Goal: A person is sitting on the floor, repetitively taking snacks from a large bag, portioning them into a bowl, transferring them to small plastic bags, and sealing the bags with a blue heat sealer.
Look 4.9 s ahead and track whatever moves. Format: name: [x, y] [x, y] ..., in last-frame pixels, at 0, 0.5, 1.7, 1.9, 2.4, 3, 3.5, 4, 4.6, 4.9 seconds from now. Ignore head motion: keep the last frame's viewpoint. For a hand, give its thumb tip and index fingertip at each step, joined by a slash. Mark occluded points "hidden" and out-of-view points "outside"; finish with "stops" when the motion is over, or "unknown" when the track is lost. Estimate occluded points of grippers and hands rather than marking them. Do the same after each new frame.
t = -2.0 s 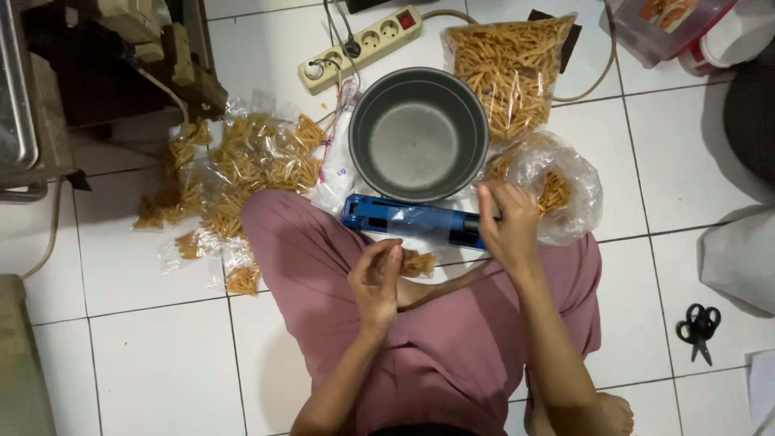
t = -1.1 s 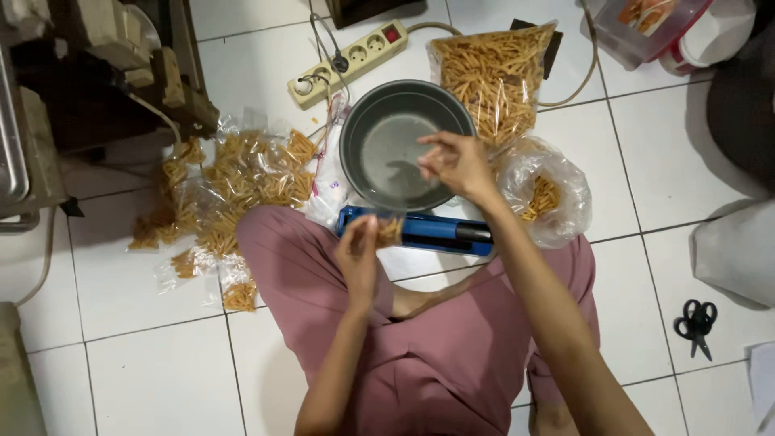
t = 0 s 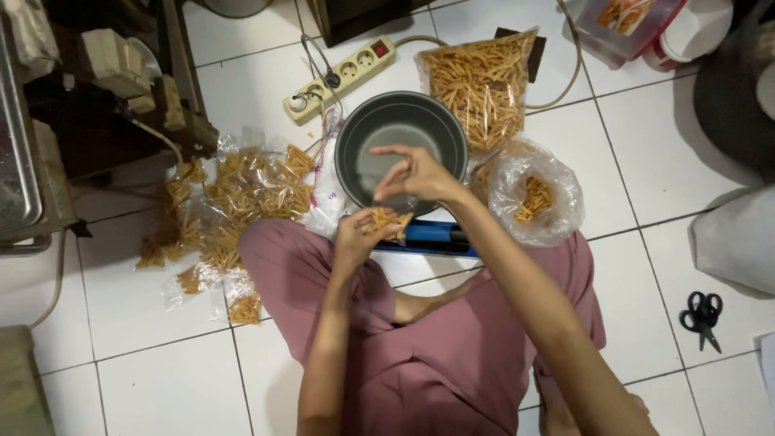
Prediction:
small sealed packet of snack sticks: [386, 220] [357, 198] [296, 186] hidden hidden hidden hidden hidden hidden hidden
left hand: [404, 229]/[392, 207] [372, 202]/[355, 193] [294, 202]/[285, 195] [239, 203]/[228, 201] [285, 215]/[266, 218] [285, 213]/[280, 213] [327, 212]/[320, 207] [338, 204]/[336, 189] [335, 205]/[334, 199] [331, 196]/[333, 197]
right hand: [377, 203]/[370, 149] [373, 196]/[381, 170] [389, 193]/[389, 168] [474, 172]/[478, 153] [512, 214]/[518, 179] [511, 215]/[520, 174] [512, 200]/[521, 193] [510, 197]/[511, 198] [503, 203]/[502, 205] [501, 202]/[501, 205]

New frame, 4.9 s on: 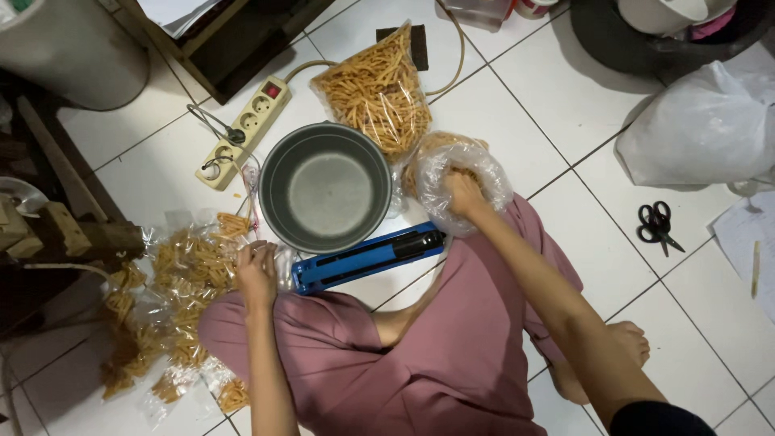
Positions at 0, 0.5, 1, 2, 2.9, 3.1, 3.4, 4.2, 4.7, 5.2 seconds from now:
small clear plastic bag: hidden hidden hidden hidden hidden hidden hidden hidden [239, 269] [304, 232]
handful of orange snack sticks: hidden hidden [469, 181] [344, 204] [335, 220] [335, 220] [335, 220] [335, 220] [335, 220] hidden
handful of orange snack sticks: hidden hidden hidden hidden hidden hidden hidden [435, 186] [338, 217] hidden
left hand: [273, 249]/[275, 249] [260, 242]/[263, 243] [264, 242]/[267, 243] [262, 243]/[265, 242] [265, 245]/[265, 245] [264, 247]/[264, 247] [264, 246]/[264, 246] [265, 246]/[264, 246] [227, 263]/[235, 257] [270, 252]/[274, 241]
right hand: [439, 191]/[441, 194] [449, 196]/[443, 183] [468, 187]/[472, 168] [326, 213]/[325, 202] [464, 190]/[455, 181] [435, 195]/[437, 188] [446, 200]/[451, 198] [430, 189]/[436, 172] [339, 212]/[336, 208] [318, 229]/[301, 180]

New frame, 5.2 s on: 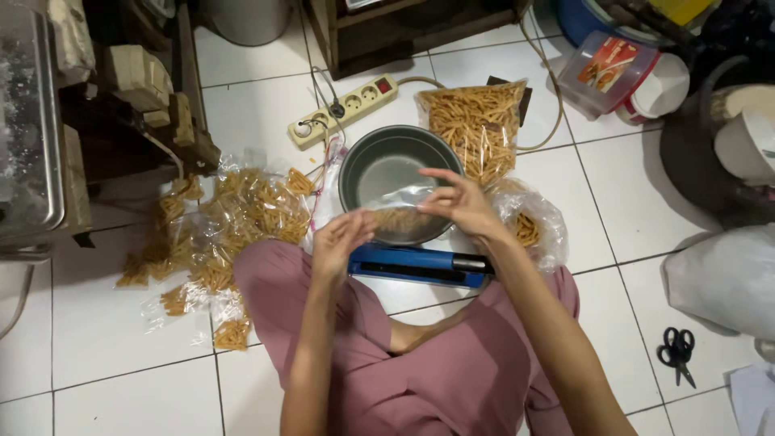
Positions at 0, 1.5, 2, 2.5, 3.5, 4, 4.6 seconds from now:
small clear plastic bag: [397, 213] [387, 239] [397, 230] [400, 228] [400, 238] [397, 246] [355, 254]
left hand: [357, 218]/[361, 211] [401, 243]/[389, 240] [394, 238]/[394, 240] [384, 232]/[388, 235] [396, 254]/[384, 221] [410, 255]/[394, 227] [376, 255]/[355, 238]
right hand: [418, 214]/[420, 168] [400, 252]/[390, 228] [404, 228]/[404, 221] [417, 219]/[419, 216] [446, 215]/[442, 204] [415, 252]/[410, 252] [414, 218]/[419, 211]

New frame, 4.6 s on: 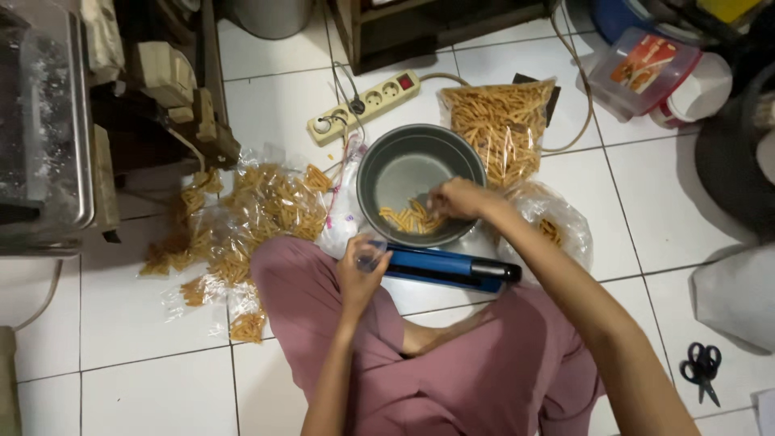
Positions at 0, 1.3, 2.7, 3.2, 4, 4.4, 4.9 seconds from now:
small clear plastic bag: [371, 253] [421, 218] [386, 220] [394, 219] [413, 229] [413, 229] [394, 223]
left hand: [391, 254]/[371, 237] [420, 226]/[421, 202] [398, 227]/[389, 204] [403, 230]/[400, 208] [430, 243]/[429, 218] [426, 244]/[421, 213] [414, 231]/[408, 203]
right hand: [431, 218]/[437, 211] [447, 210]/[448, 210] [426, 215]/[424, 205] [431, 204]/[432, 202] [423, 221]/[428, 221] [423, 219]/[416, 207] [434, 217]/[434, 209]

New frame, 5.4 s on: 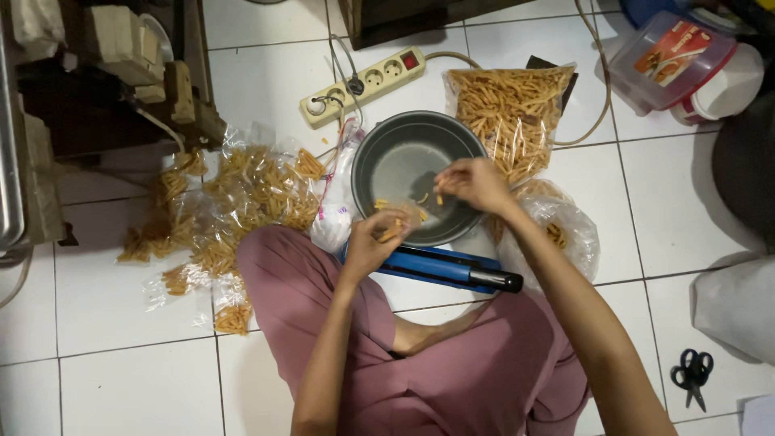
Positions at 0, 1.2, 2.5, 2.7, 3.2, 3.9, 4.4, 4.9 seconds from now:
small clear plastic bag: [395, 225] [404, 236] [409, 226] [415, 230] [414, 232] [425, 244] [398, 224] [374, 216]
left hand: [411, 235]/[412, 215] [423, 247]/[420, 230] [423, 236]/[424, 220] [430, 241]/[428, 221] [429, 235]/[430, 218] [452, 265]/[449, 238] [421, 236]/[415, 215] [394, 222]/[389, 203]
right hand: [444, 195]/[441, 183] [411, 224]/[424, 223] [448, 213]/[446, 190] [433, 220]/[430, 202] [440, 227]/[437, 224] [438, 230]/[441, 225] [437, 205]/[434, 200] [431, 218]/[432, 213]

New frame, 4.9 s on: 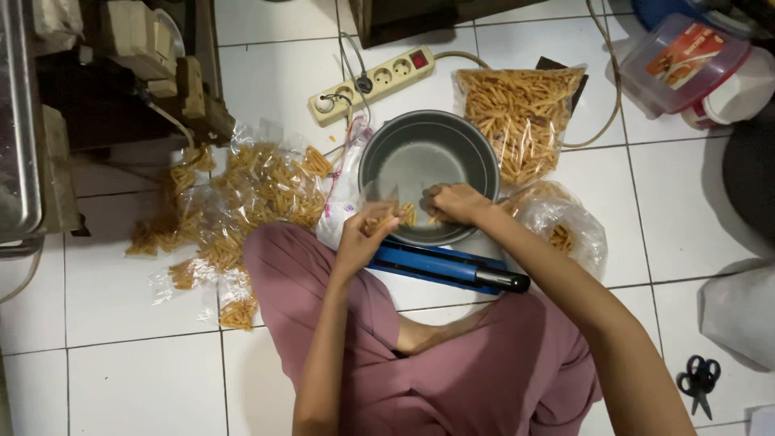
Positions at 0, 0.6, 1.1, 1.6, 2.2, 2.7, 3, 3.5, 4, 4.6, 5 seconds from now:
small clear plastic bag: [379, 216] [375, 217] [387, 220] [418, 226] [421, 232] [413, 235] [400, 227] [374, 221] [388, 219] [421, 226] [423, 231]
left hand: [399, 222]/[394, 203] [390, 221]/[386, 207] [409, 230]/[402, 218] [433, 237]/[428, 226] [442, 235]/[420, 244] [440, 248]/[426, 230] [415, 235]/[408, 228] [393, 229]/[381, 219] [405, 231]/[395, 220] [434, 239]/[429, 224] [435, 237]/[429, 231]
right hand: [436, 219]/[437, 214] [417, 218]/[401, 208] [440, 209]/[434, 197] [440, 216]/[444, 212] [442, 219]/[445, 221] [427, 234]/[440, 228] [424, 234]/[429, 229] [425, 229]/[413, 210] [431, 208]/[430, 204] [447, 213]/[441, 207] [438, 226]/[432, 223]

